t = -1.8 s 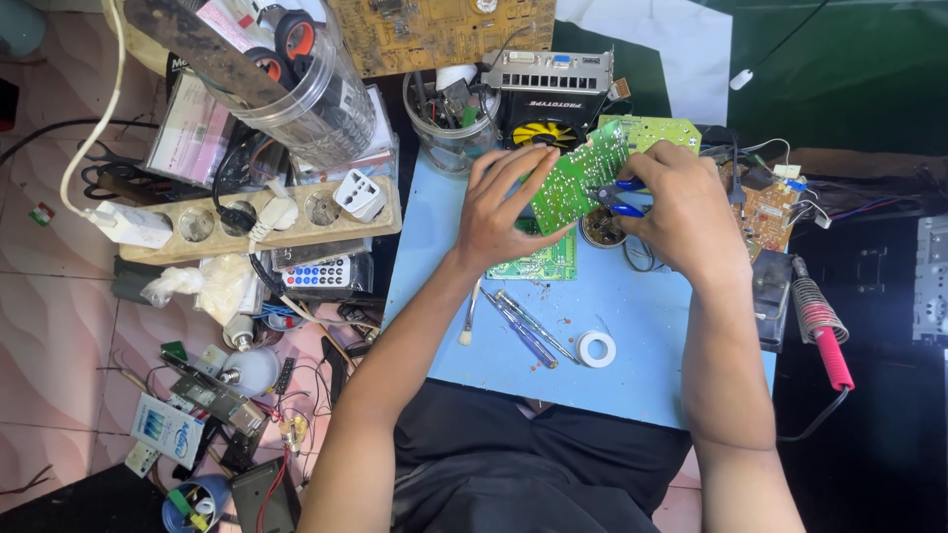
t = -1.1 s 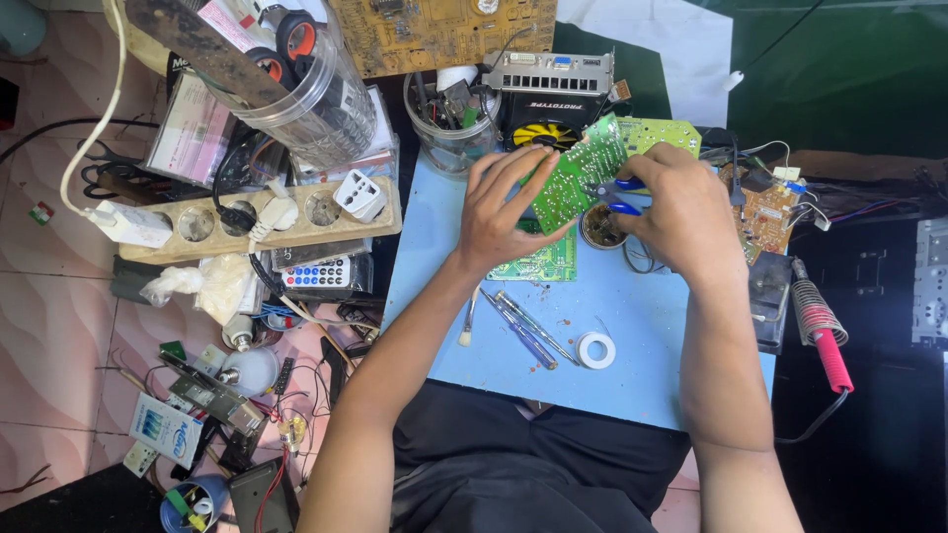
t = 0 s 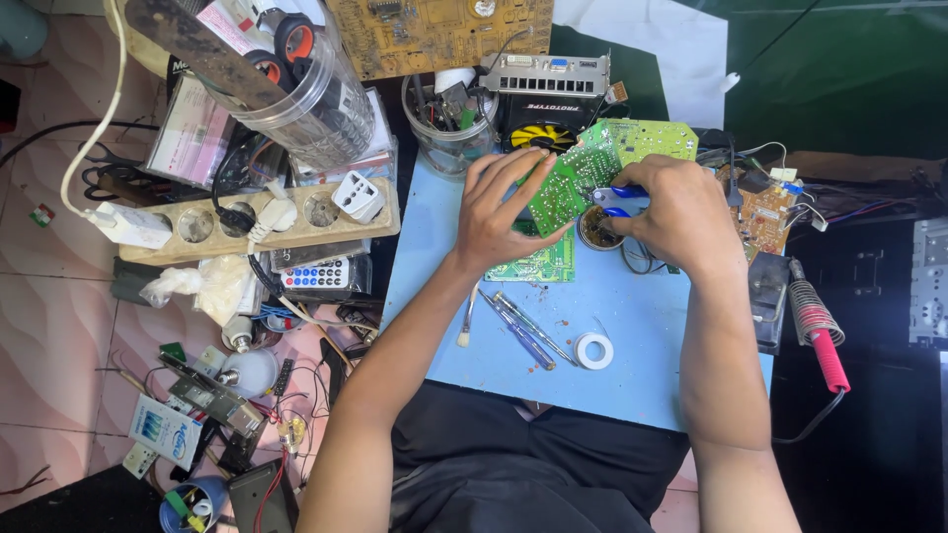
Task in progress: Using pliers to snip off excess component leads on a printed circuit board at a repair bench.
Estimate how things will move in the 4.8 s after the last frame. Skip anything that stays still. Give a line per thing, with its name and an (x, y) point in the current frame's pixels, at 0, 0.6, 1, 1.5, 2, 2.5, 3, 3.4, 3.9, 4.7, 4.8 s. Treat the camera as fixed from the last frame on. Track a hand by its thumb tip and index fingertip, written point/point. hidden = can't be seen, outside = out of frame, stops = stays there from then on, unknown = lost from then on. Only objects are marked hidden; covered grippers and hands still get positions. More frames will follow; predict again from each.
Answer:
blue-handled cutting pliers: (618, 200) (615, 201) (608, 208) (604, 206) (658, 185) (662, 189) (659, 182) (648, 195) (635, 192) stops
left hand: (573, 217)/(558, 159) (575, 216)/(557, 160) (573, 209)/(556, 157) (574, 212)/(558, 159) (573, 218)/(537, 152) (568, 206)/(544, 146) (563, 209)/(532, 147) (566, 208)/(542, 151) stops
right hand: (612, 218)/(622, 186) (610, 224)/(626, 189) (593, 226)/(619, 197) (595, 227)/(618, 202) (629, 197)/(658, 167) (634, 197)/(661, 164) (636, 190)/(656, 162) (639, 217)/(653, 183) (619, 214)/(643, 180) stops

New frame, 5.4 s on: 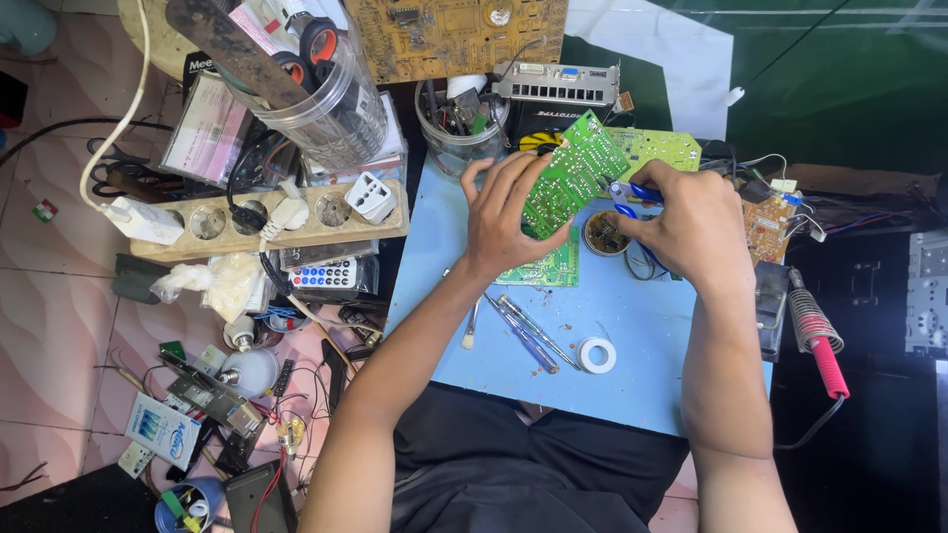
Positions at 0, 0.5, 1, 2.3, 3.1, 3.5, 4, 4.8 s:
blue-handled cutting pliers: (634, 198) (635, 201) (635, 199) (645, 180) (643, 206) (656, 189) (618, 218) (603, 209)
right hand: (616, 219)/(641, 187) (622, 219)/(645, 191) (630, 219)/(643, 188) (630, 189)/(638, 160) (616, 214)/(633, 188) (637, 199)/(648, 172) (611, 238)/(626, 202) (605, 227)/(614, 195)

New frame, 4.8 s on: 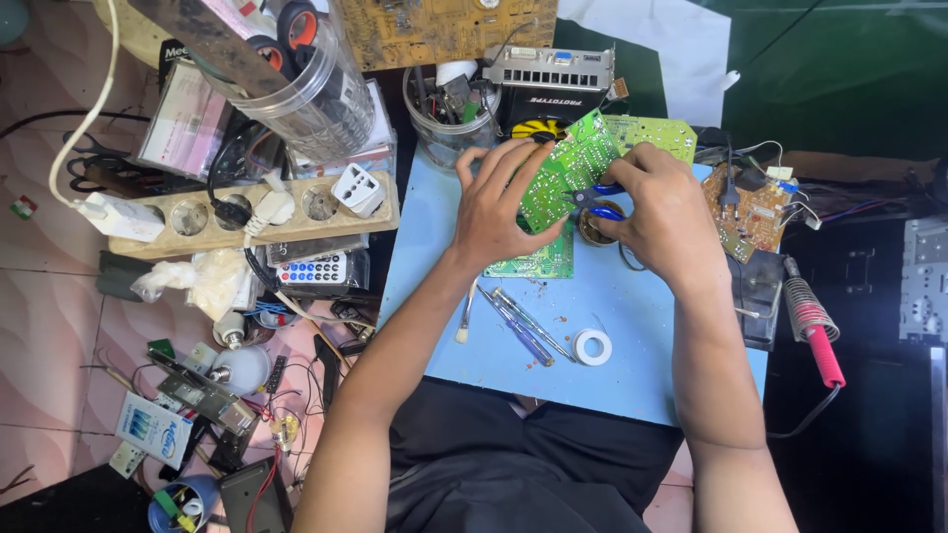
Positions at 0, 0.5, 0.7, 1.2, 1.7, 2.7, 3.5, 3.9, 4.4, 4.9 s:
blue-handled cutting pliers: (597, 200) (596, 208) (596, 204) (588, 202) (588, 208) (611, 192) (608, 191) (607, 192) (599, 203) (624, 207)
right hand: (598, 219)/(608, 186) (603, 233)/(607, 193) (596, 226)/(606, 191) (591, 219)/(597, 188) (578, 230)/(595, 203) (595, 213)/(625, 182) (595, 210)/(621, 185) (590, 209)/(617, 187) (586, 214)/(606, 199) (605, 214)/(627, 197)

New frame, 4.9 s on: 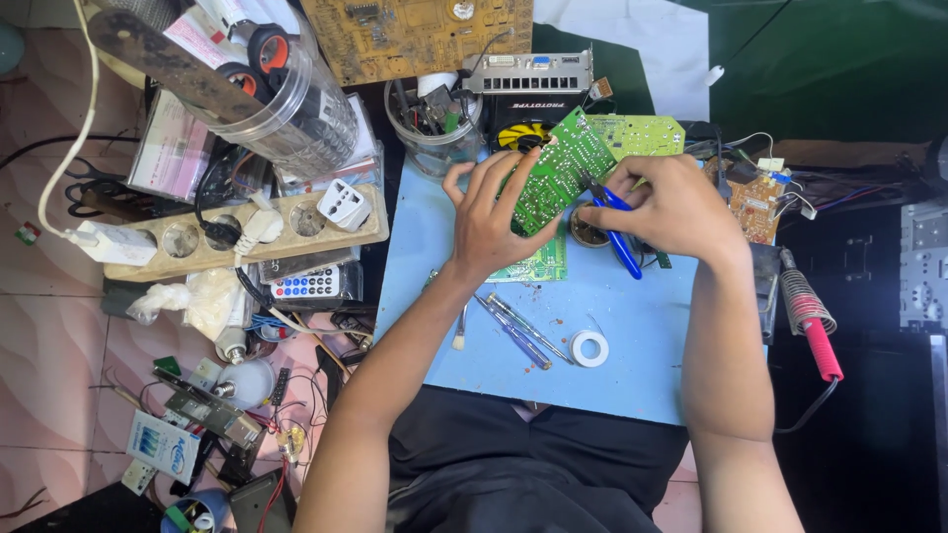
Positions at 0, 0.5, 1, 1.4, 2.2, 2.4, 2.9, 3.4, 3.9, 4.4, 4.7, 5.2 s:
green printed circuit board: (563, 172) (562, 177) (563, 179) (559, 177) (557, 170) (553, 167) (559, 185) (561, 197) (558, 185) stops
blue-handled cutting pliers: (610, 209) (597, 199) (601, 199) (598, 196) (631, 179) (679, 143) (650, 167) (633, 183) (624, 187) (606, 205) (594, 218) (589, 220)
left hand: (561, 206)/(540, 153) (563, 213)/(541, 156) (566, 214)/(547, 160) (561, 210)/(543, 157) (558, 209)/(529, 148) (551, 206)/(520, 146) (556, 234)/(535, 160) (557, 227)/(546, 163) (554, 218)/(537, 158) stops
right hand: (591, 217)/(613, 199) (581, 223)/(609, 195) (593, 220)/(611, 196) (586, 214)/(605, 190) (616, 182)/(625, 163) (672, 138)/(662, 139) (615, 160)/(638, 188) (611, 186)/(613, 202) (600, 173)/(612, 182) (591, 206)/(608, 205) (583, 229)/(606, 226) (587, 244)/(605, 210)

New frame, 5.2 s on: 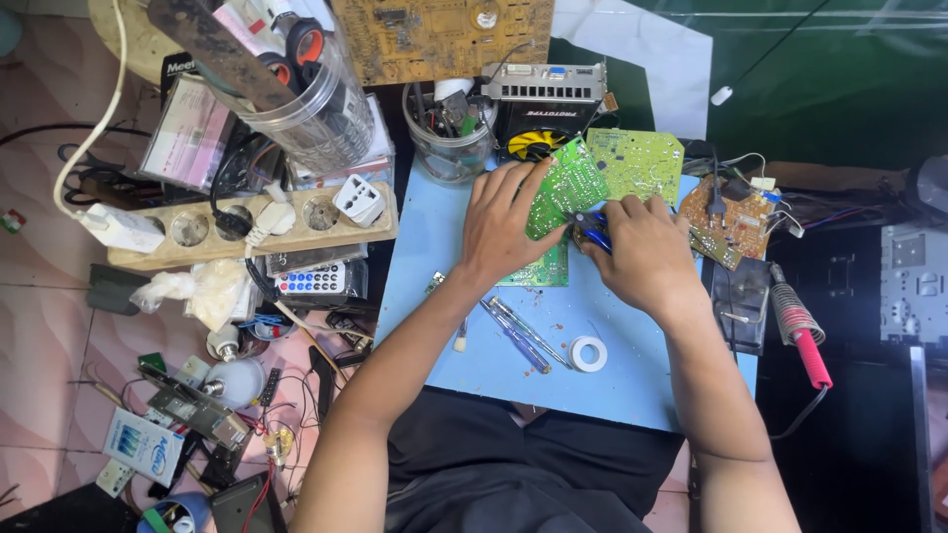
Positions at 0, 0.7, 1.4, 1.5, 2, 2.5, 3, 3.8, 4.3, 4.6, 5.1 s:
blue-handled cutting pliers: (592, 228) (580, 226) (579, 228) (577, 227) (573, 222) (570, 217) (570, 224) stops
right hand: (591, 251)/(607, 219) (575, 255)/(607, 222) (571, 252)/(603, 234) (569, 254)/(602, 241) (567, 237)/(596, 234) (570, 230)/(588, 223) (566, 234)/(589, 237) (570, 234)/(592, 229) stops

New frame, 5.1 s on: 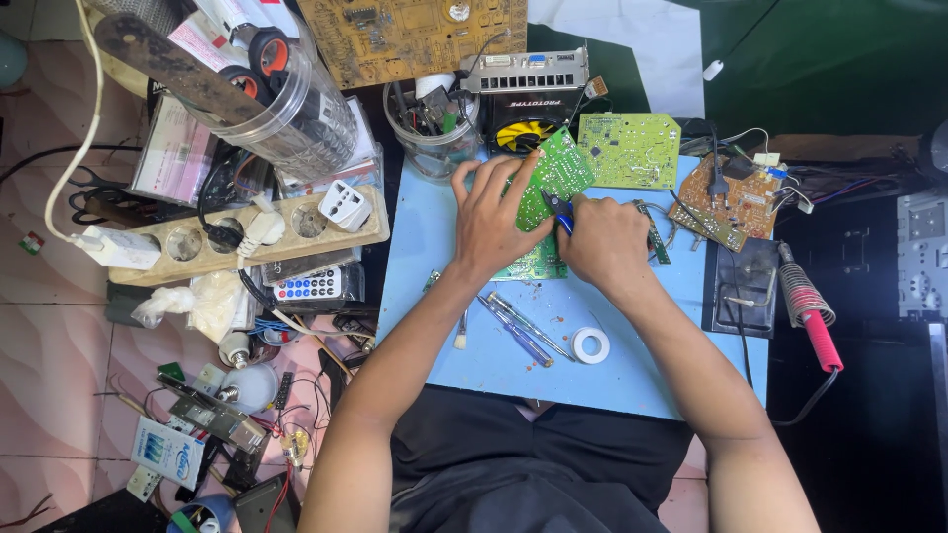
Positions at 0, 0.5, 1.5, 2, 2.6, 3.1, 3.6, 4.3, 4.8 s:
blue-handled cutting pliers: (563, 216) (565, 213) (555, 209) (579, 210) (579, 205) stops
right hand: (564, 226)/(582, 212) (563, 224)/(586, 209) (552, 218)/(576, 219) (575, 225)/(599, 207) (575, 222)/(604, 211) (577, 217)/(599, 210) (575, 218)/(601, 212) (575, 216)/(598, 222) (575, 214)/(597, 222)

